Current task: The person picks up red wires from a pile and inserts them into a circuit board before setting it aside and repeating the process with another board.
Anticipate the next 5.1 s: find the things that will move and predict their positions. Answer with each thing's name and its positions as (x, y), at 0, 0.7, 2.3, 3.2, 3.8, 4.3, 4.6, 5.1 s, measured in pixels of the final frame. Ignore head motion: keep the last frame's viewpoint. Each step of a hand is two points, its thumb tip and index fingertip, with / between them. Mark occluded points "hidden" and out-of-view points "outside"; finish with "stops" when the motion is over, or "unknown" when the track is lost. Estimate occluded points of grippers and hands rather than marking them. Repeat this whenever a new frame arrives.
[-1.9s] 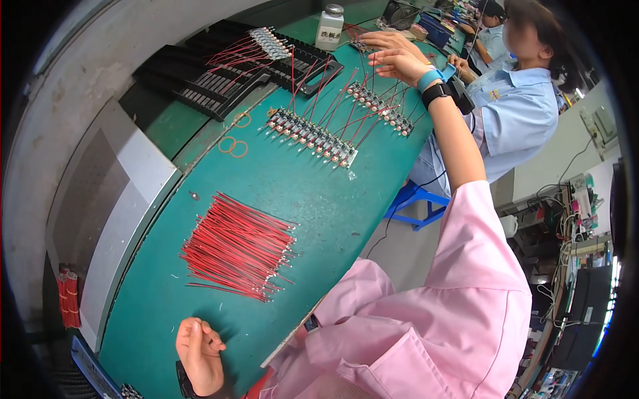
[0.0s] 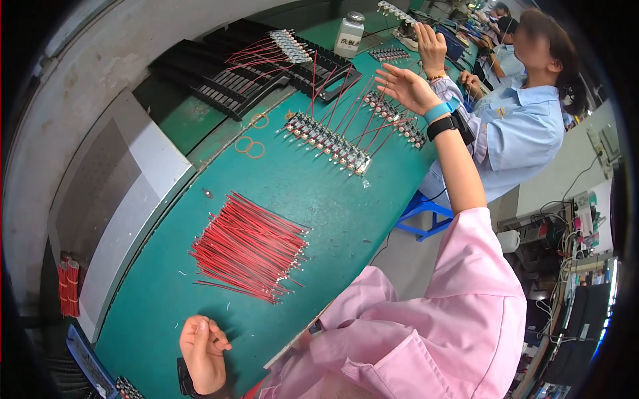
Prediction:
right hand: (398, 67)/(381, 66) (444, 149)/(437, 144) (281, 181)/(273, 177) (281, 189)/(275, 186) (280, 188)/(275, 185) (280, 188)/(274, 184) stops

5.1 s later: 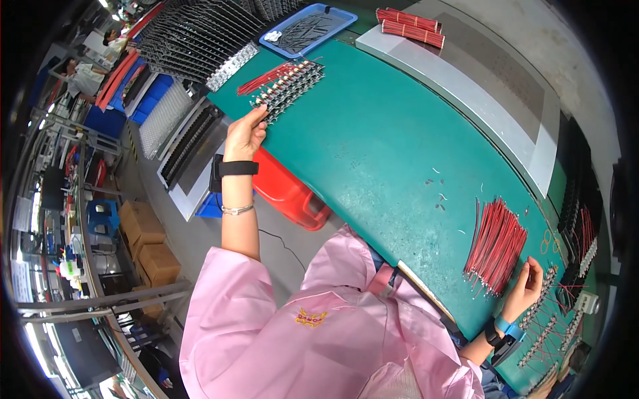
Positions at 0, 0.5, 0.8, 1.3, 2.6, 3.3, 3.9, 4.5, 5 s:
circuit board strip with LEDs: (294, 92) (298, 83) (387, 106) (502, 214) (454, 231) (459, 235) (453, 238) (455, 252) (454, 253)
red wire: hidden hidden hidden hidden hidden hidden (515, 263) (524, 249) (519, 256)
left hand: (263, 107)/(262, 109) (277, 103)/(275, 104) (356, 143)/(354, 145) (472, 246)/(467, 246) (457, 231)/(465, 225) (458, 235)/(465, 230) (457, 236)/(459, 232) (456, 254)/(460, 248) (454, 256)/(458, 249)
right hand: (528, 265)/(530, 258) (538, 281)/(541, 274) (468, 260)/(466, 250) (471, 262)/(467, 257) (474, 303)/(476, 299) (512, 257)/(516, 250) (522, 257)/(526, 239) (502, 240)/(502, 232) (501, 245)/(504, 240)

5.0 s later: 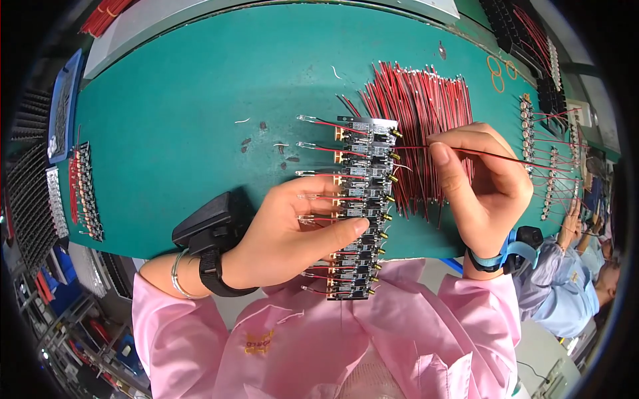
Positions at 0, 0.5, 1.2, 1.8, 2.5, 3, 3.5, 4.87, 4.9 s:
red wire: (484, 154) (484, 157) (483, 168) (482, 190) (484, 195) (471, 181) (421, 210) (441, 76) (441, 76)
red wire: hidden hidden hidden hidden hidden hidden hidden (448, 176) (449, 196)
left hand: (361, 225)/(366, 197) (362, 228)/(367, 203) (363, 235)/(370, 206) (363, 235)/(371, 206) (364, 238)/(370, 213) (362, 225)/(366, 195) (359, 220)/(362, 193) (354, 214)/(358, 189) (354, 215)/(357, 190)
right hand: (437, 151)/(439, 139) (425, 155)/(429, 150) (414, 158)/(428, 161) (416, 159)/(431, 166) (412, 164)/(429, 172) (437, 152)/(452, 152) (414, 164)/(432, 136) (451, 147)/(452, 140) (453, 149)/(451, 138)

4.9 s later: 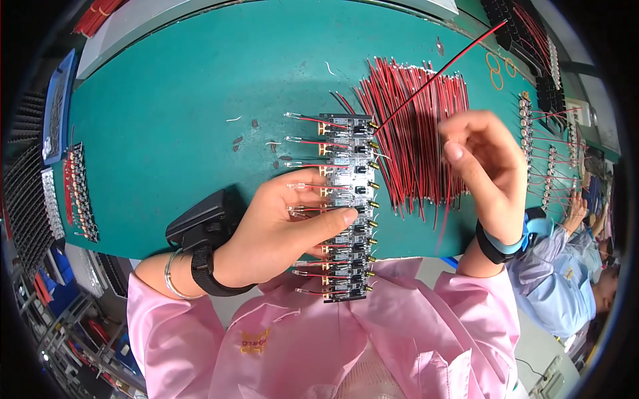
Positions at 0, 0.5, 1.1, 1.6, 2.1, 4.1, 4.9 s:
red wire: (439, 73) (445, 74) (454, 81) (456, 86) (453, 85) (464, 95) (460, 106)
red wire: (446, 195) (465, 166) (481, 175) (483, 171) (471, 172) (473, 168) (472, 181)
right hand: (451, 147)/(449, 136) (446, 171)/(425, 148) (409, 168)/(422, 150) (408, 162)/(422, 148) (397, 163)/(405, 155) (394, 165)/(409, 168) (394, 166)/(407, 166)

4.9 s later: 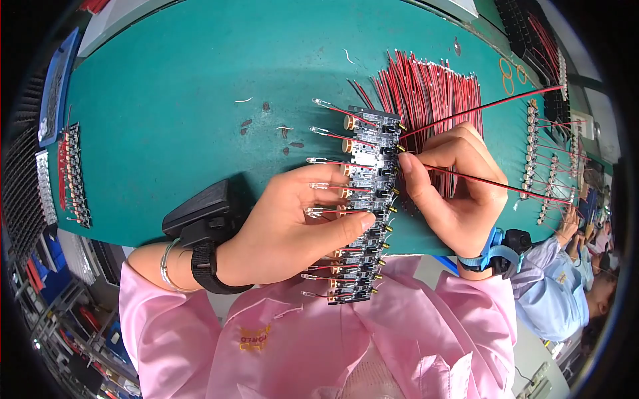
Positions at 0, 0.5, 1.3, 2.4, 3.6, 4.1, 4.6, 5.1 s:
circuit board strip with LEDs: (370, 204) (363, 198) (359, 195) stops
red wire: (482, 107) (469, 81) (460, 68) (462, 68) (464, 70) (464, 67) (462, 66) (467, 69)
red wire: (489, 182) (482, 146) (478, 131) (478, 134) (479, 138) stops
red wire: hidden hidden (446, 186) (478, 166) (483, 172) (477, 182) (473, 191) (470, 196)
left hand: (369, 219)/(372, 193) (364, 208)/(366, 182) stops
right hand: (412, 161)/(426, 162) (432, 155)/(449, 146) (443, 148)/(439, 135) (417, 175)/(413, 158) (409, 168)/(418, 161) (406, 170)/(418, 164) (411, 169)/(428, 173) (402, 172)/(416, 175)

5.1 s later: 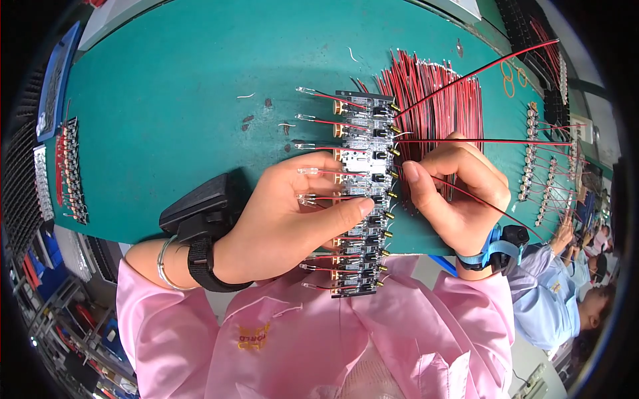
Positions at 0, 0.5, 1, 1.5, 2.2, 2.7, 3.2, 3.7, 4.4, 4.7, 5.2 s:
circuit board strip with LEDs: (365, 193) (366, 193) (366, 193) (367, 196) (361, 195) (354, 187) stops
red wire: (474, 72) (476, 74) (475, 83) (478, 100) (465, 81) (445, 55) (447, 52) (424, 44) (424, 44) (423, 43) (444, 43)
red wire: (484, 141) (484, 142) (482, 145) (481, 146) (474, 131) (464, 109) (467, 105) (464, 94) (463, 94) (462, 94) (468, 104)
red wire: (474, 197) (469, 206) (473, 206) (479, 197) (473, 155) (466, 134) (469, 131) (467, 120) (462, 104) (462, 105) (465, 116)
red wire: hidden hidden hidden hidden hidden hidden (426, 175) (459, 150) (459, 124) (468, 128) (486, 142)
left hand: (367, 205)/(369, 176) (368, 207)/(370, 177) (370, 206)/(370, 174) (369, 210)/(369, 183) (364, 203)/(362, 177) (358, 191)/(357, 166) (359, 190)/(359, 165) (359, 184)/(353, 163) (360, 184)/(351, 167) (361, 182)/(352, 166) (359, 189)/(356, 166)
right hand: (408, 171)/(422, 175) (408, 170)/(426, 176) (406, 171)/(425, 179) (405, 170)/(422, 177) (416, 166)/(432, 165) (416, 168)/(425, 166) (422, 169)/(429, 171) (463, 144)/(456, 140) (422, 156)/(433, 153) (431, 150)/(446, 149) (427, 157)/(437, 160)

